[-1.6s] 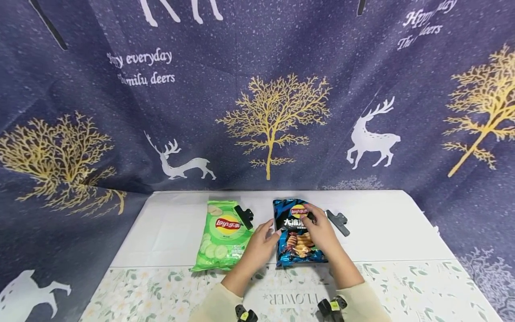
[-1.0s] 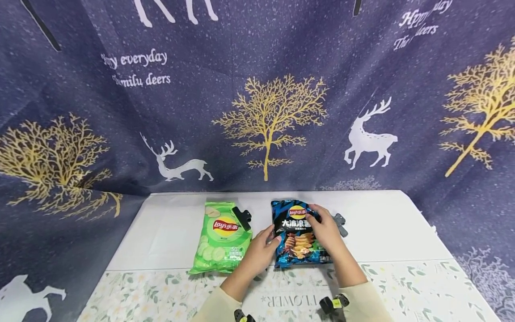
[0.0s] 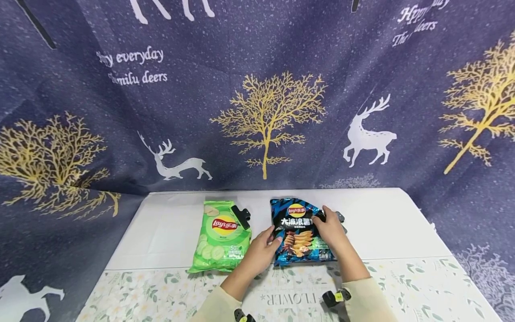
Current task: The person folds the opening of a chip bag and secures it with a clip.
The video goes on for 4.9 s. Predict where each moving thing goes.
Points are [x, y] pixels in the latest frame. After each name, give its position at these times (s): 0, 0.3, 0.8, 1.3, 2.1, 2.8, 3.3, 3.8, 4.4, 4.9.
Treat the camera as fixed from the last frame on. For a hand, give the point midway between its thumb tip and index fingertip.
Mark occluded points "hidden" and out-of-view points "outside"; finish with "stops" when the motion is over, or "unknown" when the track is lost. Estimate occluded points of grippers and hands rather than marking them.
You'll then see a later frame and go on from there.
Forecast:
blue and black chip bag: [300, 233] [300, 233] [300, 232] [299, 229] [297, 224] [294, 220] [291, 222] stops
left hand: [276, 231] [276, 231] [276, 231] [276, 230] [273, 223] [264, 216] [255, 208] [265, 188] [280, 187] [280, 189]

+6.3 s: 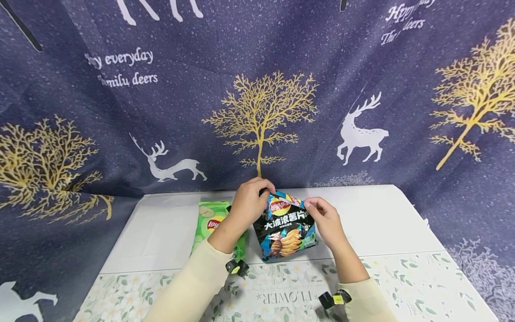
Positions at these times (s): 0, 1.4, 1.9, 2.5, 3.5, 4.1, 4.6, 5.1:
left hand: [271, 191] [275, 192] [276, 192] [277, 192] [282, 194] stops
right hand: [304, 203] [304, 205] [303, 203] [311, 196] [330, 199] [335, 209] [336, 215] [336, 217]

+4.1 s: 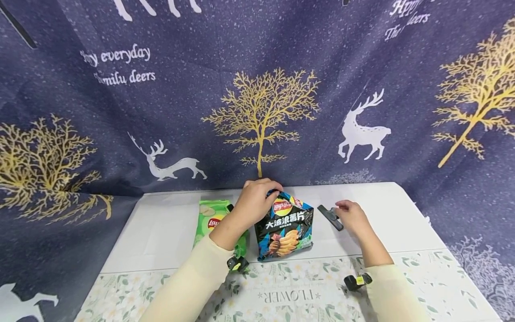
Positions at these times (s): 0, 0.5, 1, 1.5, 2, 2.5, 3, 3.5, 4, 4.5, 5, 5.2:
black bag clip: [331, 216] [331, 217] [330, 218] [331, 218] [333, 217] [330, 214] [324, 210] [318, 204] [315, 201] [312, 200] stops
right hand: [336, 207] [337, 213] [337, 215] [337, 215] [337, 213] [335, 210] [328, 205] [322, 200] [321, 198] [319, 197] stops

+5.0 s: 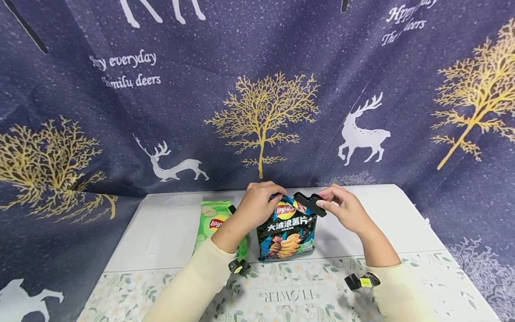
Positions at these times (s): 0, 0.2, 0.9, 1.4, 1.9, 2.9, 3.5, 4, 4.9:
left hand: [285, 196] [286, 196] [286, 197] [286, 197] [286, 196] [287, 195] [285, 191] [272, 180] [262, 197]
right hand: [318, 201] [317, 200] [312, 201] [309, 200] stops

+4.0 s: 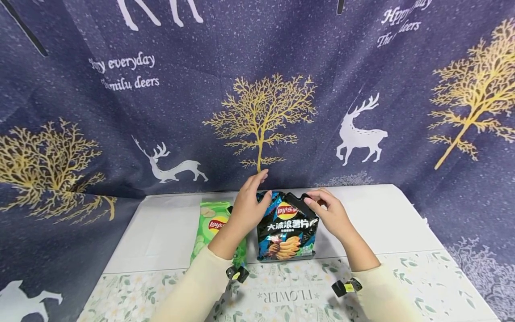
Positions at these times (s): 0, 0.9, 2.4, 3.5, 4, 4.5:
left hand: [270, 180] [260, 197] [259, 212] [265, 223] [265, 228] [266, 229]
right hand: [306, 198] [307, 198] [310, 199] [305, 209] [304, 212] [302, 215]

